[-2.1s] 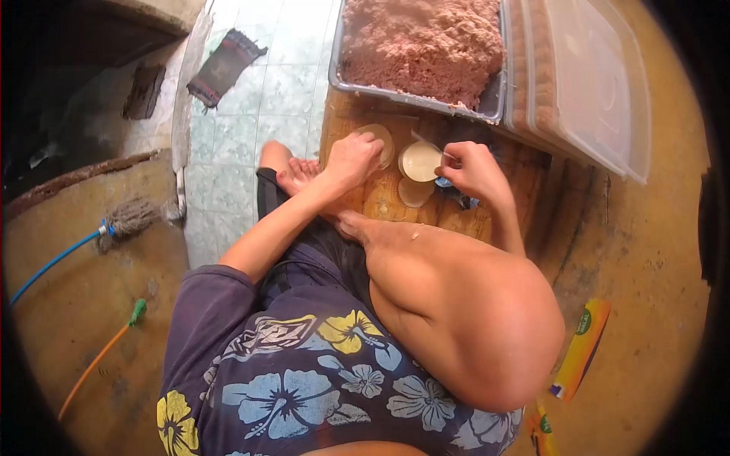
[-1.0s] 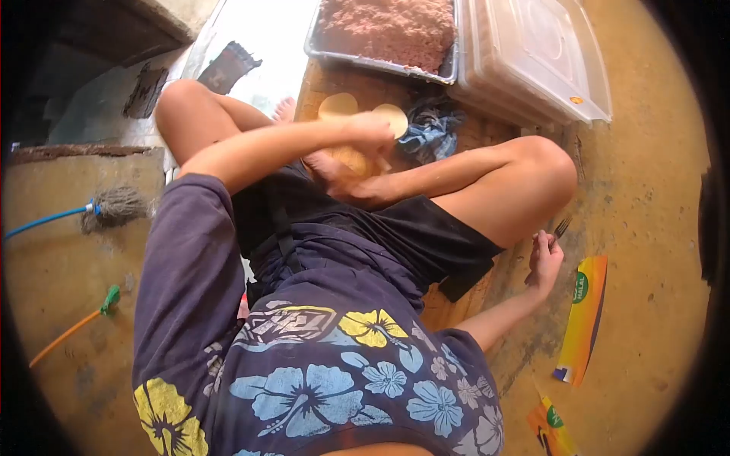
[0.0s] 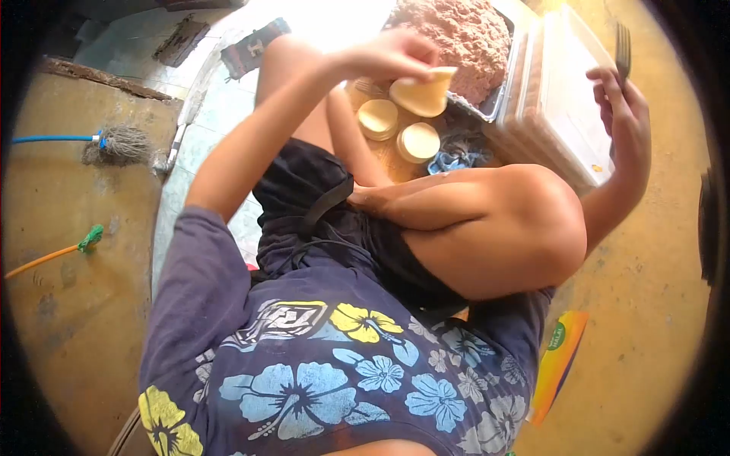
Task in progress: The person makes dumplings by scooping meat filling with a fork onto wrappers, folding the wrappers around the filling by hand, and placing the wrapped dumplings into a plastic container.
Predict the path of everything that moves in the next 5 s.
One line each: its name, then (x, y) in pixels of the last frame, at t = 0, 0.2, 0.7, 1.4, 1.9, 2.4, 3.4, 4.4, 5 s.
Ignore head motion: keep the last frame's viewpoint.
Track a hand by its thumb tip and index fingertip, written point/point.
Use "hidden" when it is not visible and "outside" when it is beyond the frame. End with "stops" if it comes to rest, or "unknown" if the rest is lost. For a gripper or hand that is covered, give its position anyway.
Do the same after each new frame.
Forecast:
metal fork: (623, 63) (647, 100) (480, 125) (454, 138) (460, 136) hidden hidden (424, 45) (427, 47)
round dumpling wrapper: (422, 93) (410, 108) (409, 119) (417, 143) (413, 139) (401, 139) (366, 110) (345, 56) (367, 75)
left hand: (431, 81)/(422, 79) (412, 101)/(409, 99) (405, 109)/(410, 108) (411, 130)/(409, 136) (406, 124)/(405, 123) (406, 107)/(429, 138) (360, 89)/(384, 85) (329, 34)/(347, 27) (360, 54)/(378, 47)
right hand: (602, 75)/(588, 76) (627, 110)/(612, 111) (473, 145)/(472, 147) (430, 158)/(430, 157) (423, 149)/(421, 151) (405, 140)/(403, 136) (435, 27)/(436, 31) (440, 55)/(433, 49) (445, 60)/(431, 52)

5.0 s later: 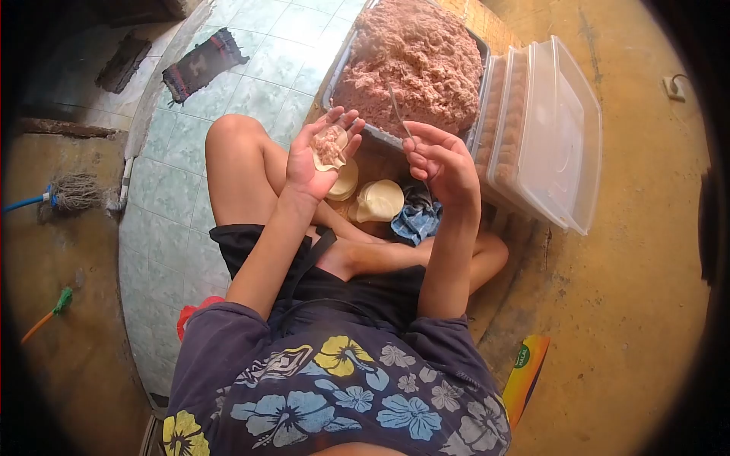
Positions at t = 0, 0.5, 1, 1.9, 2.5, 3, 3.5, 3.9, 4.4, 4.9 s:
metal fork: (401, 121) (371, 126) (341, 132) (359, 126) (372, 122) (437, 157) (414, 174) (392, 178) (406, 146) (404, 140)
round dumpling wrapper: (328, 148) (305, 143) (330, 125) (301, 139) (326, 135) (364, 156) (387, 162) (370, 166) (362, 136) (362, 141)
left hand: (319, 122)/(340, 109) (292, 120)/(312, 102) (318, 94)/(340, 83) (292, 117)/(314, 105) (297, 107)/(337, 97) (348, 106)/(402, 118) (411, 167)/(405, 100) (406, 172)/(394, 97) (407, 156)/(388, 74) (403, 166)/(395, 101)
right hand: (423, 142)/(405, 124) (373, 89)/(378, 96) (355, 135)/(355, 134) (378, 102)/(379, 102) (386, 124)/(390, 121) (448, 165)/(452, 164) (418, 188)/(413, 192) (404, 193)/(397, 182) (397, 164)/(388, 165) (383, 172)/(379, 189)

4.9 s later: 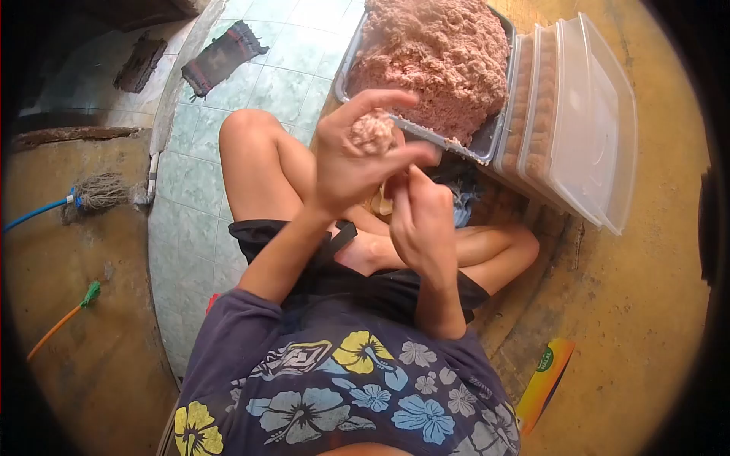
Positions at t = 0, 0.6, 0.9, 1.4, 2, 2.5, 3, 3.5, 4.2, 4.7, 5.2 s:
metal fork: (419, 131) (417, 123) (461, 90) (431, 126) (423, 128) (424, 129) (422, 143) (448, 68) (424, 144) (409, 105) (476, 112)
round dumpling wrapper: (371, 133) (348, 118) (322, 96) (381, 109) (384, 125) (385, 120) (388, 126) (360, 107) (397, 130) (363, 96) (356, 97)
left hand: (419, 160)/(405, 87) (385, 135)/(391, 85) (360, 118)/(355, 46) (400, 130)/(408, 70) (400, 144)/(397, 63) (408, 138)/(423, 76) (415, 154)/(428, 71) (389, 126)/(363, 51) (419, 155)/(440, 86) (384, 108)/(379, 49) (394, 130)/(381, 36)
right hand: (395, 169)/(393, 187) (439, 140)/(434, 139) (459, 87)/(462, 93) (447, 123)/(450, 121) (453, 129)/(453, 128) (458, 129)/(458, 126) (453, 149)/(455, 144) (465, 78)/(464, 79) (445, 148)/(454, 147) (424, 107)/(428, 105) (490, 116)/(491, 115)

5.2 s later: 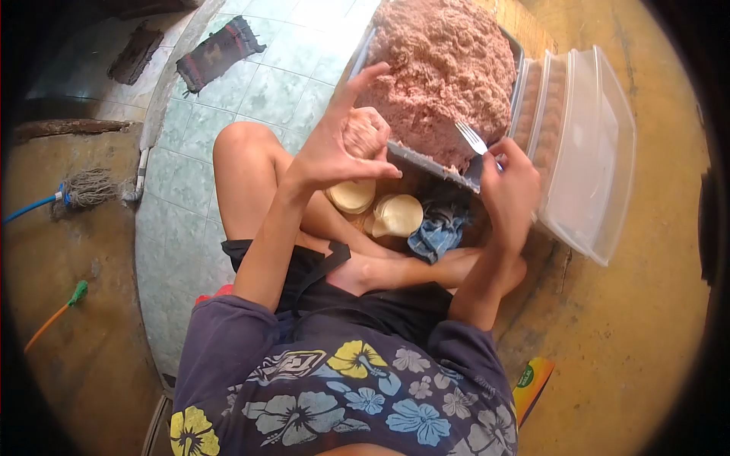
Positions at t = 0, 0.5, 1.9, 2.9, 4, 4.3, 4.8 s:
metal fork: (479, 146) (443, 172) (472, 160) (458, 120) (473, 157) (441, 169) (403, 140)
round dumpling wrapper: (362, 135) (395, 161) (561, 213) stops
round dumpling wrapper: hidden hidden hidden (373, 193) (386, 223) (361, 193) (341, 189)
left hand: (398, 171)/(394, 67) (414, 178)/(435, 106) (400, 205)/(418, 166) (366, 191)/(365, 186) (398, 221)/(424, 202) (347, 175)/(396, 150) (331, 151)/(371, 152)
right hand: (494, 153)/(494, 152) (459, 186)/(461, 183) (597, 192)/(566, 198) (476, 138)/(472, 130) (461, 182)/(451, 147) (456, 190)/(458, 191) (422, 128)/(422, 128)

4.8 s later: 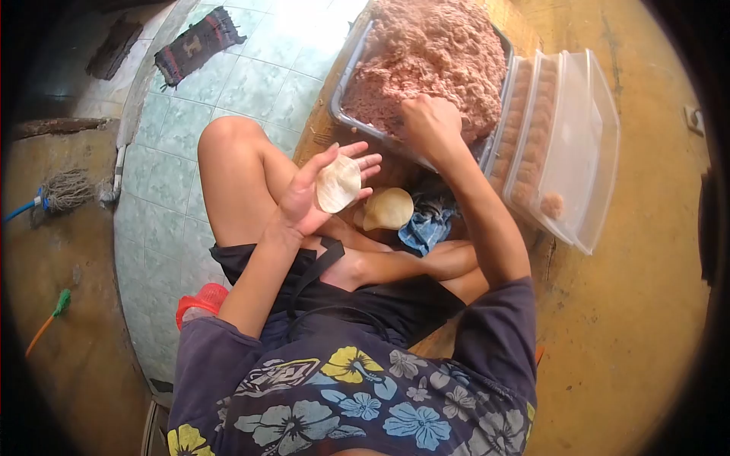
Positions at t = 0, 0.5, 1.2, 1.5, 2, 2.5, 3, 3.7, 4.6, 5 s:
metal fork: (401, 134) (369, 113) (385, 145) (395, 166) (418, 207) (410, 189) (437, 203) hidden (444, 200) (415, 197)
round dumpling wrapper: (338, 184) (332, 178) (330, 174) (367, 135) (387, 188) (380, 183) (397, 197) (369, 158) (382, 166) (375, 138)
left hand: (329, 144)/(367, 146) (330, 145)/(359, 144) (319, 140)/(354, 137) (321, 96)/(378, 80) (382, 139)/(425, 170) (360, 139)/(414, 153) (421, 211)/(434, 154) (442, 196)/(372, 91) (432, 209)/(404, 57) (424, 171)/(412, 69)
right hand: (416, 122)/(416, 122) (394, 114)/(391, 116) (397, 109)/(398, 110) (408, 174)/(405, 168) (438, 202)/(443, 201) (435, 189)/(437, 188) (459, 208)/(457, 204) (405, 213)/(409, 200) (438, 220)/(431, 226) (418, 221)/(422, 222)

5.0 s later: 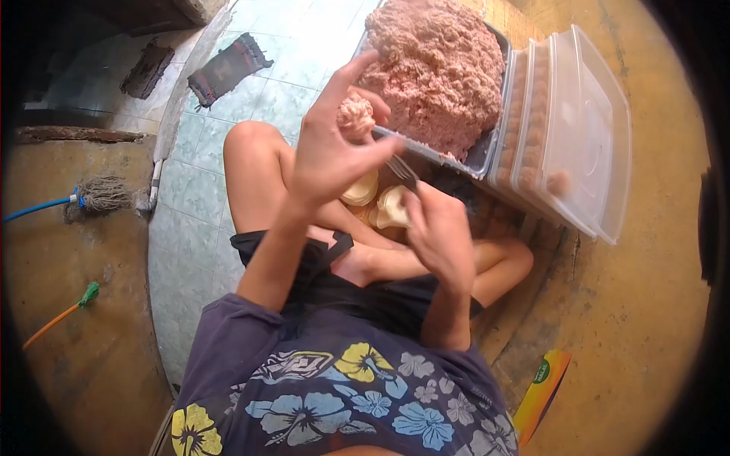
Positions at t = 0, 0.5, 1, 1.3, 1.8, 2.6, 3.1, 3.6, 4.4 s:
metal fork: (407, 177) (420, 151) (407, 125) (466, 112) (414, 155) (477, 142) (505, 167) (505, 167) (462, 149)
round dumpling wrapper: (354, 116) (367, 147) (362, 132) (342, 120) (391, 144) (417, 138) (544, 196) (579, 195) hidden
round dumpling wrapper: hidden hidden hidden hidden hidden hidden hidden (363, 179) (343, 166)
left hand: (400, 141)/(373, 54) (394, 172)/(389, 74) (377, 148)/(376, 78) (379, 139)/(370, 59) (409, 169)/(430, 109) (445, 169)/(447, 90) (461, 151)/(457, 99) (353, 175)/(352, 167) (326, 140)/(380, 138)
right hand: (410, 197)/(416, 201) (451, 160)/(449, 150) (432, 136)/(432, 133) (477, 109)/(479, 106) (441, 159)/(444, 157) (492, 155)/(491, 157) (553, 198)/(558, 186) (589, 172)/(570, 167) (475, 140)/(475, 144)

